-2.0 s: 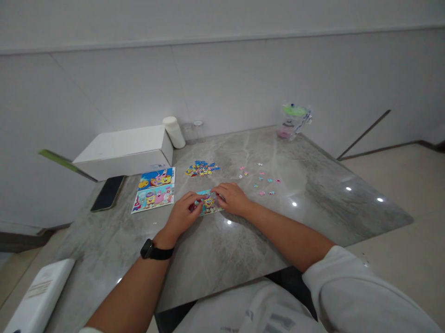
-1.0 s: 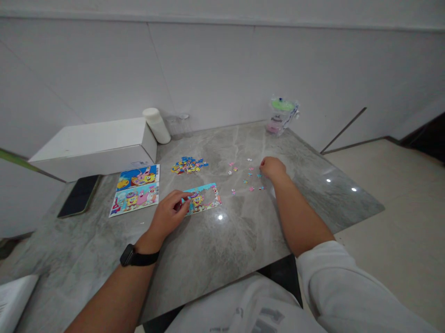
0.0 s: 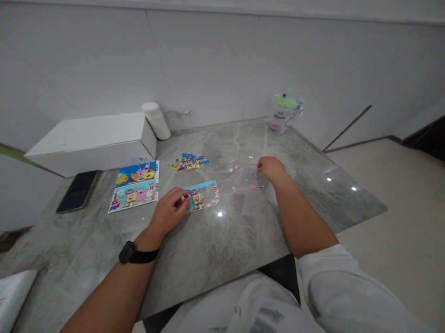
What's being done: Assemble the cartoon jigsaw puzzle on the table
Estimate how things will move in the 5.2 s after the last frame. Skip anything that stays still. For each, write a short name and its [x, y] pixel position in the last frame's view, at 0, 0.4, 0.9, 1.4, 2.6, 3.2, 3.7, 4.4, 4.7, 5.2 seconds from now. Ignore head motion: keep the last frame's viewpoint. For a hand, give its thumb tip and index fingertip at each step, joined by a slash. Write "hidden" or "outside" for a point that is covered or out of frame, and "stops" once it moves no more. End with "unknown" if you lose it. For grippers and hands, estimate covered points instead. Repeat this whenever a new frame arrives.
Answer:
small pink jigsaw piece: [258, 169] [259, 169] [259, 169] [251, 171] [202, 186] [202, 187] [201, 189] [199, 193] [201, 192] [204, 189]
left hand: [189, 198]/[193, 195] [189, 198]/[193, 195] [190, 198]/[193, 195] [189, 199]/[194, 196] [193, 204]/[196, 198] [198, 209]/[200, 202] [198, 209]/[200, 202] [198, 209]/[200, 202] [197, 209]/[200, 202] [192, 202]/[197, 197]
right hand: [260, 170]/[259, 168] [262, 168]/[260, 168] [261, 169]/[258, 168] [253, 175]/[251, 172] [204, 184]/[202, 185] [203, 189]/[201, 189] [202, 189]/[201, 190] [202, 192]/[203, 193] [199, 194]/[204, 194] [208, 182]/[206, 183]

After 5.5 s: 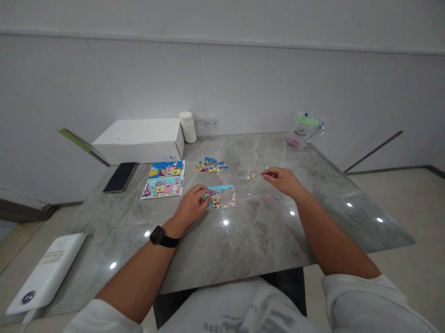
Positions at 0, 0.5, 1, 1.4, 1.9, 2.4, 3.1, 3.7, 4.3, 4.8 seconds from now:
right hand: [264, 176]/[261, 176] [289, 177]/[287, 176] [285, 189]/[286, 189] [281, 189]/[279, 188] [280, 188]/[278, 187] [282, 187]/[278, 187] [282, 189]/[280, 189] [282, 185]/[280, 184] [251, 198]/[248, 195] [254, 196]/[251, 194]

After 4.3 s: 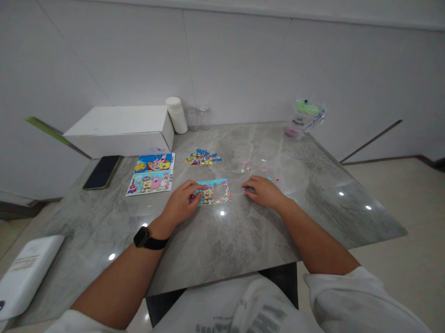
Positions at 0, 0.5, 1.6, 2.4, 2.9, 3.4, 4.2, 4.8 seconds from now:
small pink jigsaw piece: [243, 190] [243, 190] [244, 190] [238, 182] [216, 182] [215, 182] [217, 183] [213, 188]
left hand: [201, 193]/[206, 188] [202, 193]/[207, 189] [201, 195]/[208, 190] [202, 196]/[208, 190] [209, 205]/[212, 192] stops
right hand: [246, 192]/[242, 189] [248, 190]/[245, 188] [245, 191]/[245, 189] [240, 186]/[238, 184] [219, 183]/[216, 182] [217, 184]/[215, 183] [220, 183]/[218, 182] [217, 187]/[216, 186]

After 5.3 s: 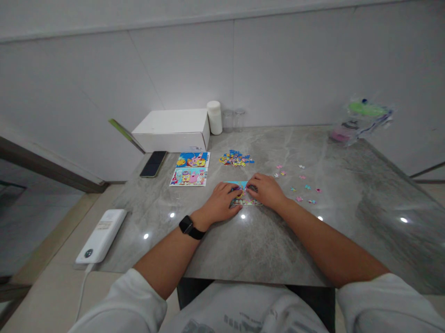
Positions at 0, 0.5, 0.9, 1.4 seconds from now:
left hand: [240, 207]/[244, 194] [240, 203]/[244, 190] [234, 193]/[238, 185] [235, 192]/[237, 185]
right hand: [248, 189]/[247, 188] [257, 178]/[251, 178] [293, 170]/[282, 166] [318, 168]/[313, 161]

